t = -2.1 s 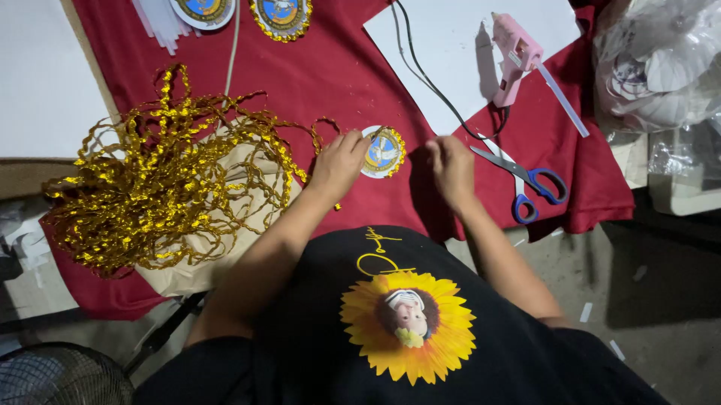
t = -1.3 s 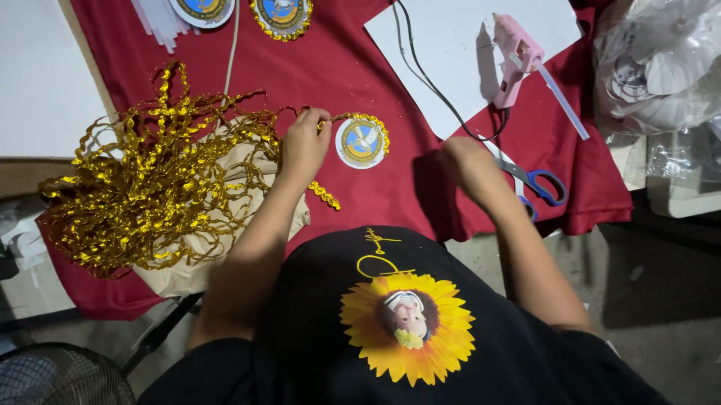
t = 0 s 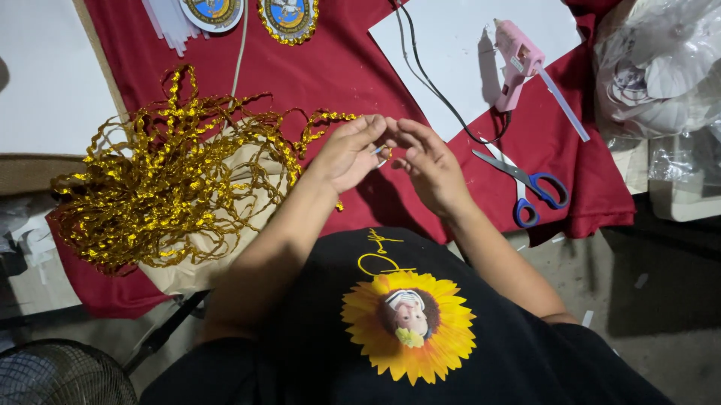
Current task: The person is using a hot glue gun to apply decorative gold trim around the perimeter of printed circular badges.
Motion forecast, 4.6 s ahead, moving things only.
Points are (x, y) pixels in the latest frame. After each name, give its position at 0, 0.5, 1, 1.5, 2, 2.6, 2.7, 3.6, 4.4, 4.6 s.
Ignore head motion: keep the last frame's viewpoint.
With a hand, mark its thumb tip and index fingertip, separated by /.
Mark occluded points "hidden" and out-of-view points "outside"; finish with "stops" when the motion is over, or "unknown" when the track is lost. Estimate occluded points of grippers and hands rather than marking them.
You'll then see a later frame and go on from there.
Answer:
left hand: (377, 120)/(386, 123) (382, 117)/(393, 123) (336, 60)/(329, 58) (404, 118)/(407, 105) (388, 90)/(389, 89) (270, 59)/(272, 62) (276, 70)/(281, 60) (370, 125)/(373, 120) (366, 158)/(369, 138) (363, 157)/(374, 140)
right hand: (408, 154)/(404, 123) (428, 138)/(411, 114) (447, 121)/(436, 127) (429, 137)/(409, 113) (413, 140)/(407, 107) (414, 134)/(421, 146) (400, 137)/(402, 134) (379, 176)/(378, 153) (512, 112)/(550, 99) (504, 91)/(518, 73)

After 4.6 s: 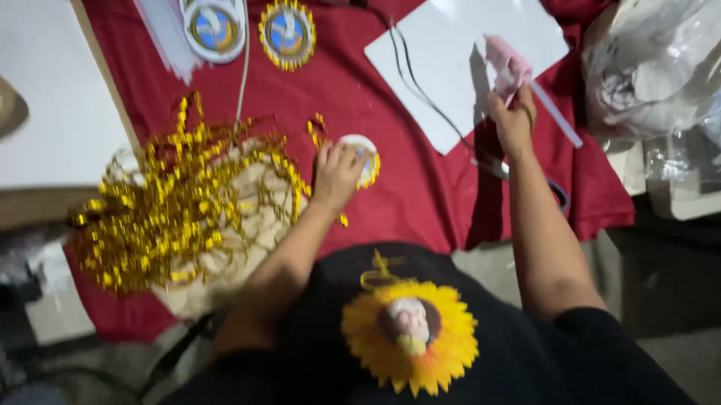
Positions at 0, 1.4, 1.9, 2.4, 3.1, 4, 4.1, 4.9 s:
pink hot glue gun: (509, 68) (504, 48) (518, 36) (518, 36) (518, 36) (482, 15) (500, 11) (512, 75)
right hand: (492, 95)/(504, 78) (497, 63)/(496, 68) (465, 245)/(487, 228) unknown

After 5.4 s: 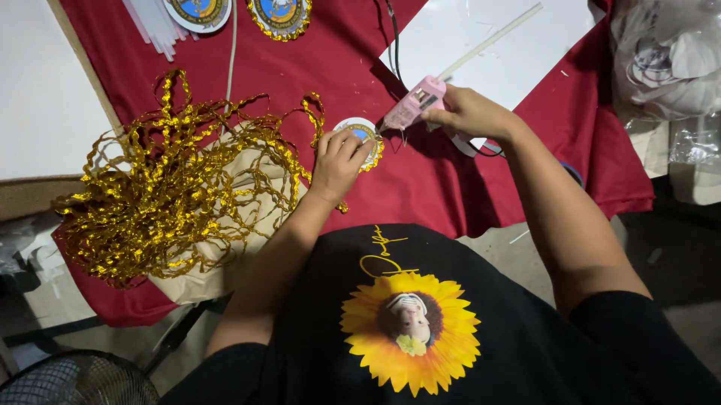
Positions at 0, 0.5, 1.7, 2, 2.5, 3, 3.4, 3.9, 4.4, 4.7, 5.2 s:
pink hot glue gun: (418, 104) (414, 104) (406, 101) (406, 99) (406, 93) (400, 89) (395, 87) (383, 89) (497, 45) (531, 47) (540, 37)
right hand: (424, 116)/(424, 110) (420, 117)/(427, 113) (412, 114)/(432, 122) (412, 112)/(433, 122) (412, 106)/(430, 115) (406, 102)/(426, 111) (402, 100)/(422, 108) (390, 103)/(398, 92) (475, 74)/(473, 69) (517, 65)/(527, 54) (494, 131)/(503, 124)

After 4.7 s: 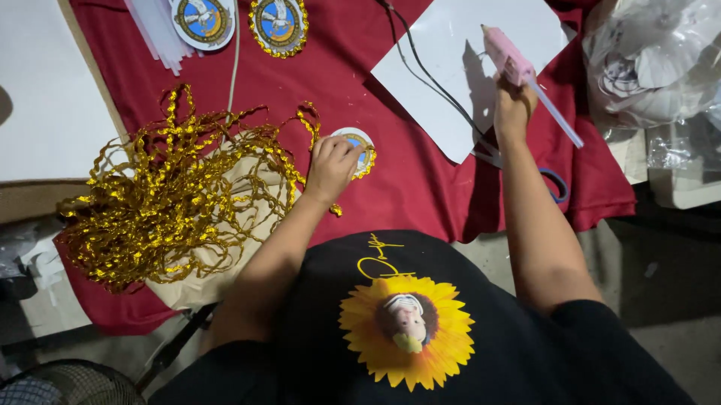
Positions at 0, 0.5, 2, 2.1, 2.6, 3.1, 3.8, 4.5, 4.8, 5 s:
left hand: (356, 157)/(362, 147) (358, 152)/(359, 145) (357, 129)/(348, 133) (357, 128)/(346, 132) (356, 126)/(345, 128) (354, 125)/(343, 126) (354, 121)/(340, 126) (350, 128)/(337, 130) stops
right hand: (499, 77)/(507, 67) (480, 137)/(488, 130) (379, 157)/(377, 143) (377, 156)/(377, 139) (378, 150)/(375, 131) (379, 150)/(374, 128) (376, 154)/(370, 129) (376, 155)/(371, 130) (396, 134)/(401, 134) (396, 135)/(398, 139)

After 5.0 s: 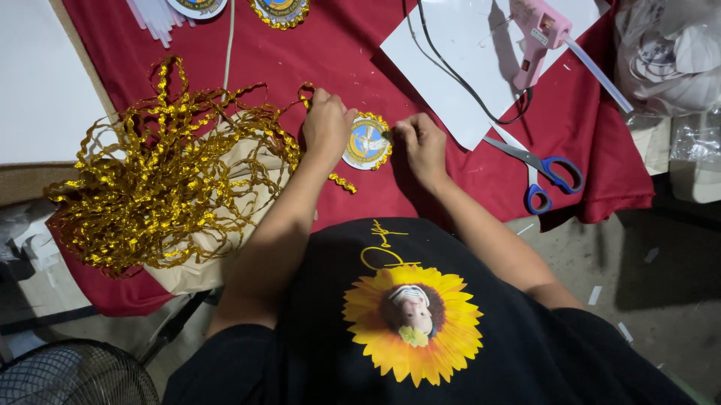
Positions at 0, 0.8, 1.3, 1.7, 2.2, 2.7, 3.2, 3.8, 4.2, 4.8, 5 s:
left hand: (355, 112)/(342, 116) (352, 110)/(342, 113) (351, 112)/(340, 116) (350, 116)/(340, 119) (350, 119)/(340, 117) (347, 110)/(339, 118) (340, 115)/(333, 109) stops
right hand: (403, 123)/(405, 126) (380, 145)/(385, 140) (375, 136)/(379, 130) (375, 136)/(379, 129) (375, 138)/(378, 129) (412, 110)/(419, 111) (361, 133)/(355, 118) (363, 135)/(356, 117) (361, 131)/(354, 118) stops

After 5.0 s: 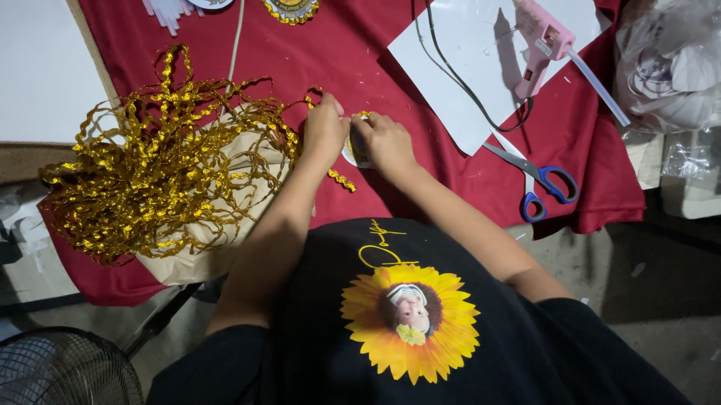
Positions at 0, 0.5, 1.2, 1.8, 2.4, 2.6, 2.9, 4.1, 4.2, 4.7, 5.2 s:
round printed dove badge: (360, 141) (365, 140) (369, 141) (368, 144) (365, 149) (379, 138) (379, 133) (376, 119) (378, 118) (379, 117) (371, 116)
left hand: (347, 118)/(337, 111) (346, 120)/(340, 111) (357, 122)/(344, 110) (352, 127)/(349, 122) (354, 139)/(355, 132) (364, 146)/(364, 139) (362, 153)/(365, 146) (354, 119)/(350, 111) (356, 119)/(351, 109) (352, 107)/(353, 109) (346, 107)/(346, 112)
right hand: (367, 137)/(356, 118) (387, 110)/(390, 113) (428, 124)/(426, 132) (392, 126)/(395, 111) (381, 140)/(381, 130) (393, 142)/(393, 134) (404, 146)/(403, 139) (431, 102)/(429, 113) (434, 98)/(422, 102) (423, 96)/(405, 107) (430, 69)/(426, 77)

